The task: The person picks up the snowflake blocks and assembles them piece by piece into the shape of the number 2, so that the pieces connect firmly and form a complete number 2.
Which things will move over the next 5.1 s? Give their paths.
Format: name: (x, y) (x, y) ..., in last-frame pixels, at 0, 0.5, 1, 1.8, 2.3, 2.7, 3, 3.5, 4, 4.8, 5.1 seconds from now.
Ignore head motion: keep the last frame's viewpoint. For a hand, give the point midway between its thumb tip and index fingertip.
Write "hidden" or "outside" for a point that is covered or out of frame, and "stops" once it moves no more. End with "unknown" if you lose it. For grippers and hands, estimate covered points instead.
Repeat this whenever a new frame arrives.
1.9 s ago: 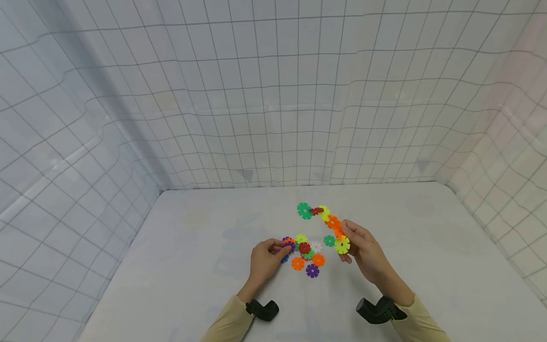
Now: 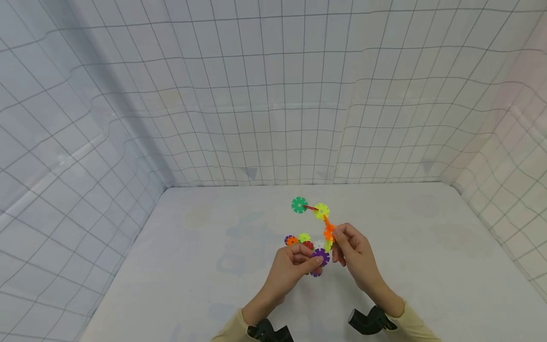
multicolored snowflake block chain: (329, 232) (329, 234) (328, 234) (328, 233) (320, 225) (324, 222) (329, 218) (332, 216) (332, 215) (329, 208) (330, 209)
purple snowflake block: (320, 257) (316, 256) (314, 257) (319, 256) (311, 248) (317, 244) (321, 240) (325, 238) (331, 240) (349, 242) (352, 242)
left hand: (310, 258) (306, 255) (305, 256) (306, 256) (301, 251) (289, 239) (280, 244) (278, 253) stops
right hand: (324, 235) (322, 242) (320, 244) (322, 241) (308, 250) (312, 249) (316, 245) (321, 242) (327, 242) (339, 239) (340, 239)

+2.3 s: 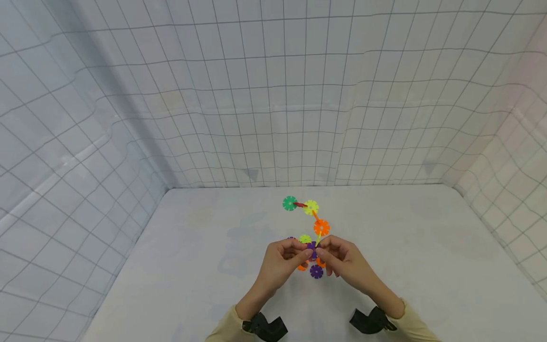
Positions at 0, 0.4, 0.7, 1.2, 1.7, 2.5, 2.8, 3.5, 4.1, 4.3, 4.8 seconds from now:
multicolored snowflake block chain: (321, 227) (326, 223) (330, 220) (333, 218) (333, 217) (330, 210) (331, 211) (334, 215) (328, 218) (327, 218) (324, 221)
purple snowflake block: (313, 250) (318, 246) (323, 242) (326, 240) (333, 242) (350, 244) (354, 244) (337, 240) (329, 242) (328, 242) (324, 246)
blue snowflake block: hidden (287, 258) (287, 258) (285, 254) (284, 256) (283, 255) (283, 256) (303, 252) (314, 251) stops
left hand: (302, 252) (291, 241) (281, 246) (279, 255) (280, 256) (279, 258) (279, 258) (292, 253) (303, 254) (304, 255) (305, 257)
right hand: (310, 252) (313, 251) (318, 247) (322, 244) (328, 244) (341, 241) (342, 241) (331, 242) (324, 244) (324, 244) (319, 248)

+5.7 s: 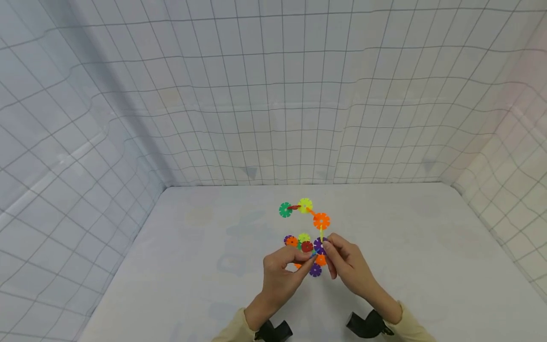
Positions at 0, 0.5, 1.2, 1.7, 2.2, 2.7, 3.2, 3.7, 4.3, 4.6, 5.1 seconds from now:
multicolored snowflake block chain: (321, 221) (321, 219) (321, 221) (317, 217) (327, 207) (334, 202) (336, 201) (338, 201) (329, 204) (324, 208) (324, 207)
purple snowflake block: (320, 246) (320, 244) (319, 246) (318, 241) (330, 230) (338, 225) (340, 225) (344, 225) (335, 229) (331, 231) (330, 231)
blue snowflake block: (315, 254) (314, 252) (314, 252) (312, 249) (324, 240) (332, 236) (336, 235) (340, 239) (332, 240) (326, 243) (324, 242)
orange snowflake block: (298, 265) (298, 265) (298, 265) (298, 265) (298, 265) (298, 265) (299, 263) (300, 263) (314, 258) stops
left hand: (305, 257) (306, 258) (304, 257) (303, 255) (307, 257) (292, 262) (290, 262) (289, 261) (305, 258) stops
right hand: (317, 252) (318, 251) (314, 252) (312, 250) (324, 237) (332, 231) (334, 230) (338, 230) (330, 234) (325, 236) (324, 237)

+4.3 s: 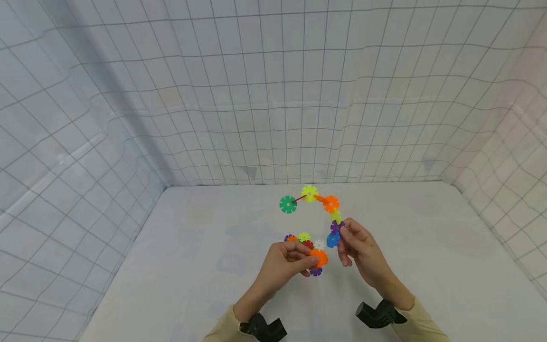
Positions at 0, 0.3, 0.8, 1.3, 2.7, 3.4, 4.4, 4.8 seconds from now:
multicolored snowflake block chain: (331, 203) (325, 207) (325, 206) (326, 207) (327, 212) (320, 212) (310, 203) (320, 193)
purple snowflake block: (337, 228) (332, 230) (332, 230) (331, 230) (329, 236) (327, 234) (323, 222) (333, 211)
blue snowflake block: (333, 239) (328, 242) (326, 241) (325, 241) (321, 244) (324, 244) (321, 233) (331, 224)
orange snowflake block: (317, 257) (317, 256) (315, 254) (315, 254) (310, 250) (315, 254) (316, 246) (327, 235)
left hand: (306, 258) (306, 257) (305, 255) (304, 256) (302, 252) (306, 255) (304, 246) (311, 258)
right hand: (331, 233) (327, 235) (325, 236) (324, 236) (321, 245) (323, 243) (312, 249) (322, 238)

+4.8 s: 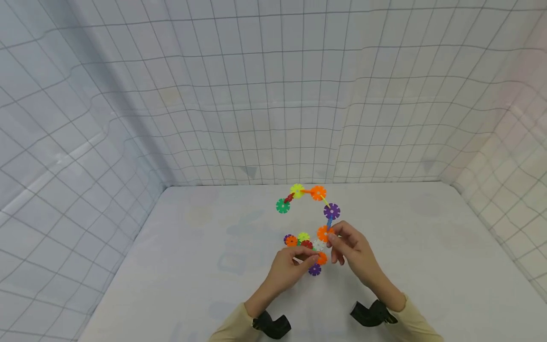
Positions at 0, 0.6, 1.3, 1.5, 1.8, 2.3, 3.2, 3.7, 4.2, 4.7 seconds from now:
blue snowflake block: (329, 223) (336, 218) (339, 216) (338, 216) (337, 217) (329, 223) (327, 225) stops
orange snowflake block: (324, 234) (331, 229) (334, 228) (334, 228) (333, 229) (326, 235) (323, 236) stops
purple snowflake block: (315, 270) (314, 266) (310, 269) (312, 259) (316, 250) (317, 252) (316, 247) stops
left hand: (310, 258) (308, 266) (303, 268) (304, 261) (306, 251) (309, 251) (305, 249) (304, 254) stops
right hand: (320, 238) (327, 232) (330, 231) (330, 231) (329, 232) (322, 237) (320, 240) (317, 245) stops

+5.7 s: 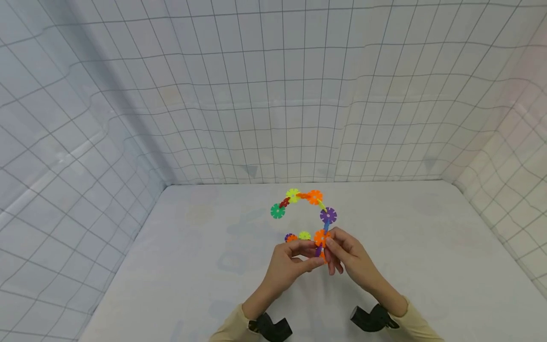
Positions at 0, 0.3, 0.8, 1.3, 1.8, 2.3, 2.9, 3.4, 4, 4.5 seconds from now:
multicolored snowflake block chain: (315, 197) (314, 198) (309, 198) (307, 197) (308, 197) (324, 186) (330, 184) (322, 188) (318, 191) (316, 192)
purple snowflake block: (328, 216) (327, 217) (324, 215) (324, 214) (324, 214) (340, 203) (346, 199) (341, 202) (338, 205) (335, 206)
blue snowflake block: (326, 227) (326, 228) (324, 227) (324, 227) (324, 227) (338, 214) (347, 209) (344, 211) (342, 215) (340, 215)
orange snowflake block: (321, 238) (321, 238) (320, 240) (320, 239) (321, 239) (334, 225) (344, 220) (345, 224) (344, 227) (342, 229)
purple snowflake block: (319, 251) (319, 252) (319, 252) (319, 252) (319, 252) (332, 239) (343, 233) (347, 238) (348, 241) (346, 243)
red snowflake block: hidden hidden hidden hidden hidden hidden (309, 245) (305, 247) (308, 249) (313, 256)
left hand: (313, 252) (311, 253) (312, 255) (312, 255) (311, 254) (303, 245) (299, 241) (295, 246) (297, 248) (301, 255)
right hand: (317, 245) (317, 246) (314, 247) (314, 247) (314, 248) (328, 234) (339, 227) (340, 232) (338, 232) (336, 233)

